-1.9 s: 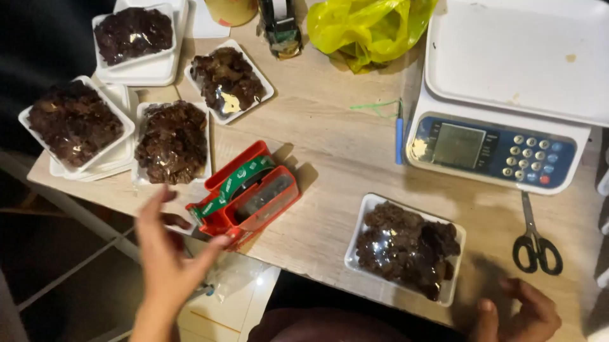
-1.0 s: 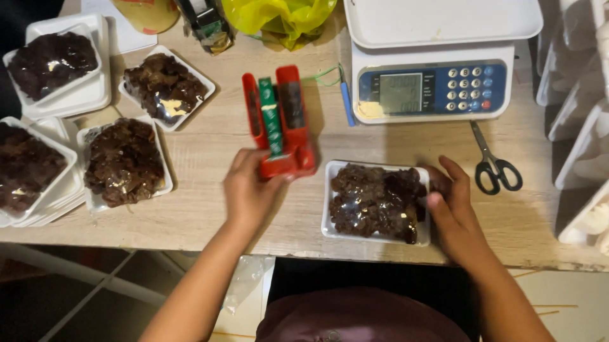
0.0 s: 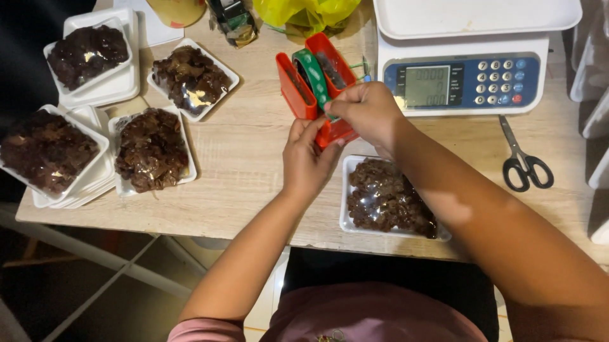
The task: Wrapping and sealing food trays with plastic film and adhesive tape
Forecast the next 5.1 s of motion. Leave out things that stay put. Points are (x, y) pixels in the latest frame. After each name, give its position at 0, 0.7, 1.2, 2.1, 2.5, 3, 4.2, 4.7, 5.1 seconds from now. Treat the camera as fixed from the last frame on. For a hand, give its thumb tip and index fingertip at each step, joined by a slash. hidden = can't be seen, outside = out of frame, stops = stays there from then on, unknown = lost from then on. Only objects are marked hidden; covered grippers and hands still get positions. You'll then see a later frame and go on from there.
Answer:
wrapped tray of dark mushrooms: (390, 199) (390, 199) (397, 199) (390, 205) (371, 194) (368, 185) (369, 185) (375, 183) (370, 184)
left hand: (340, 142)/(328, 120) (340, 146)/(327, 124) (338, 164)/(344, 172) (323, 173)/(346, 176) (305, 169)/(327, 169) (301, 167)/(322, 164) (301, 169)/(306, 169) (303, 170)/(315, 161) (300, 174)/(310, 165)
right hand: (323, 105)/(325, 110) (412, 245)/(410, 255) (412, 267)/(396, 249) (428, 281)/(412, 261) (431, 283)/(415, 253) (427, 285)/(408, 252) (418, 281)/(401, 253) (390, 232)/(389, 247) (378, 225)/(380, 247)

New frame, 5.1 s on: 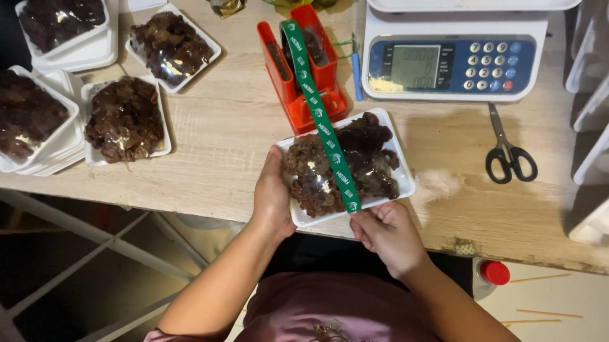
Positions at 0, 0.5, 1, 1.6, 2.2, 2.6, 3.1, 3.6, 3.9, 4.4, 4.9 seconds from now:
wrapped tray of dark mushrooms: (344, 167) (348, 164) (355, 167) (352, 169) (350, 169) (350, 169) (349, 176) (369, 194) (384, 215) (234, 160) outside
left hand: (274, 154)/(288, 146) (283, 146)/(297, 134) (288, 146)/(304, 131) (287, 147)/(306, 135) (288, 149)/(306, 140) (290, 151)/(308, 141) (284, 156)/(314, 140) (317, 199)/(355, 179) (312, 187)/(348, 177) (149, 172)/(177, 147) outside
right hand: (353, 211)/(353, 233) (457, 169)/(480, 146) (327, 107)/(332, 110) (318, 106)/(325, 113) (315, 107)/(322, 114) (316, 111)/(323, 116) (337, 124)/(339, 125) (373, 171)/(363, 163) (408, 178)/(391, 162) (456, 185)/(442, 170) (450, 180)/(445, 170)

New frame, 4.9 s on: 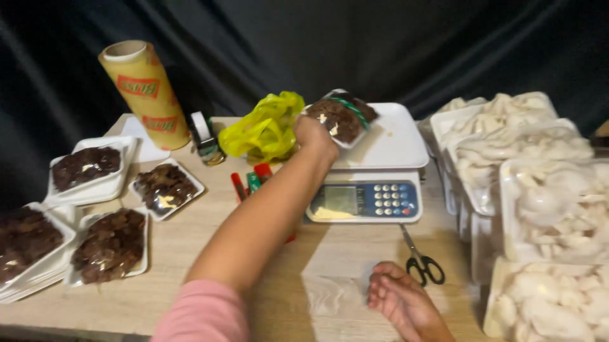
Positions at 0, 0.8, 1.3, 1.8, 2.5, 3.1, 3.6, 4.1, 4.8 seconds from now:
red tape dispenser with green tape: (255, 188) (255, 188) (255, 188) (255, 188) (255, 188) (264, 200) (275, 202) stops
wrapped tray of dark mushrooms: (341, 118) (327, 137) stops
wrapped tray of dark mushrooms: (108, 246) (108, 246) (110, 245) (100, 273) (305, 291) (298, 296) (298, 296) (298, 296) (304, 293)
left hand: (306, 115)/(318, 106) (52, 206)/(37, 201) (83, 273)/(95, 275) (63, 316)/(73, 308) (249, 265)/(246, 252) (273, 240)/(266, 227) (278, 239)/(269, 228) (274, 238)/(267, 228) (270, 270)/(267, 277)
right hand: (381, 280)/(376, 272) (384, 291)/(379, 283) (387, 290)/(382, 281) (390, 290)/(386, 283) (353, 305)/(353, 282) (266, 215)/(273, 221) (282, 241)/(287, 254) outside outside

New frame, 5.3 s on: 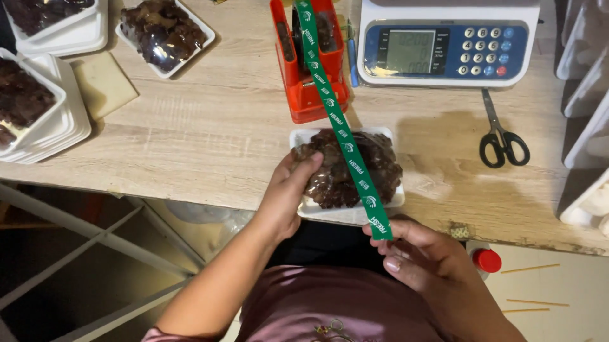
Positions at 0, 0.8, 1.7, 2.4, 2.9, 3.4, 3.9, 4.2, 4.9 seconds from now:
wrapped tray of dark mushrooms: (346, 170) (339, 162) (348, 163) (337, 162) (339, 162) (332, 159) (331, 156) (334, 158) (359, 195)
left hand: (320, 156)/(322, 151) (299, 155)/(307, 150) (299, 157)/(297, 142) (300, 161)/(290, 136) (308, 161)/(309, 148) (307, 153)/(311, 140) (307, 151)/(311, 138) (311, 158)/(311, 141) (333, 224)/(337, 171)
right hand: (385, 263)/(374, 230) (372, 263)/(355, 239) (361, 215)/(357, 230) (449, 158)/(453, 132) (333, 83)/(340, 99) (322, 93)/(333, 100) (324, 91)/(335, 99) (320, 94)/(329, 100) (362, 173)/(350, 141)

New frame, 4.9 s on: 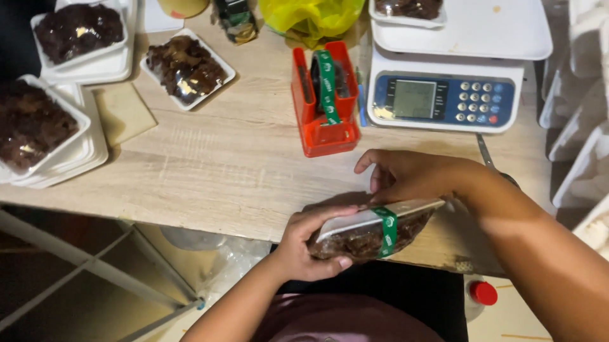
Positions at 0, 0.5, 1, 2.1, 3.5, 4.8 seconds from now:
wrapped tray of dark mushrooms: (376, 231) (357, 208) (358, 215) (360, 215) (379, 182) outside
left hand: (351, 258)/(354, 208) (323, 207)/(326, 188) (323, 215)/(326, 193) (278, 187)/(316, 181) (295, 164)/(333, 165) (175, 128)/(160, 119)
right hand: (371, 207)/(357, 176) (424, 166)/(437, 155) (440, 151)/(452, 162) (419, 164)/(392, 171) (449, 155)/(426, 172) (515, 13)/(505, 3)

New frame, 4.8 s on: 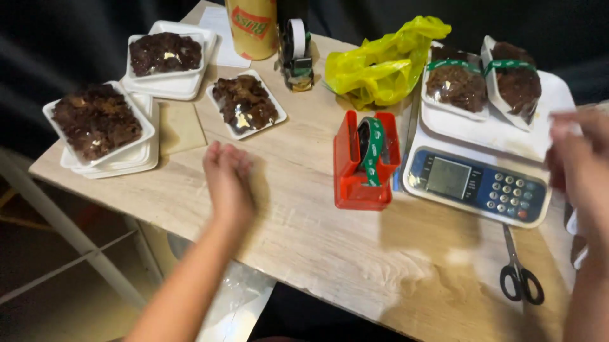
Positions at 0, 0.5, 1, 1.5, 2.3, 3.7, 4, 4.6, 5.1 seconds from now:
red tape dispenser with green tape: (365, 160) (365, 160) (365, 160) (365, 160) (373, 158) (377, 172) stops
wrapped tray of dark mushrooms: (246, 104) (248, 91) (249, 225) (382, 263) (384, 269) (392, 271) (380, 260) (386, 256) (393, 255)
left hand: (230, 155)/(218, 144) (240, 108)/(237, 107) (192, 251)/(211, 225) (333, 214)/(331, 182) (367, 204)/(360, 189) (347, 231)/(366, 239) (331, 214)/(350, 230) (337, 211)/(360, 222) (341, 210)/(361, 223)
right hand: (560, 130)/(550, 119) outside/(489, 331) (480, 328)/(480, 336) (428, 274)/(429, 251) (382, 170)/(381, 178) outside/(425, 324) outside/(403, 325) outside/(400, 320) (404, 339)/(391, 316)

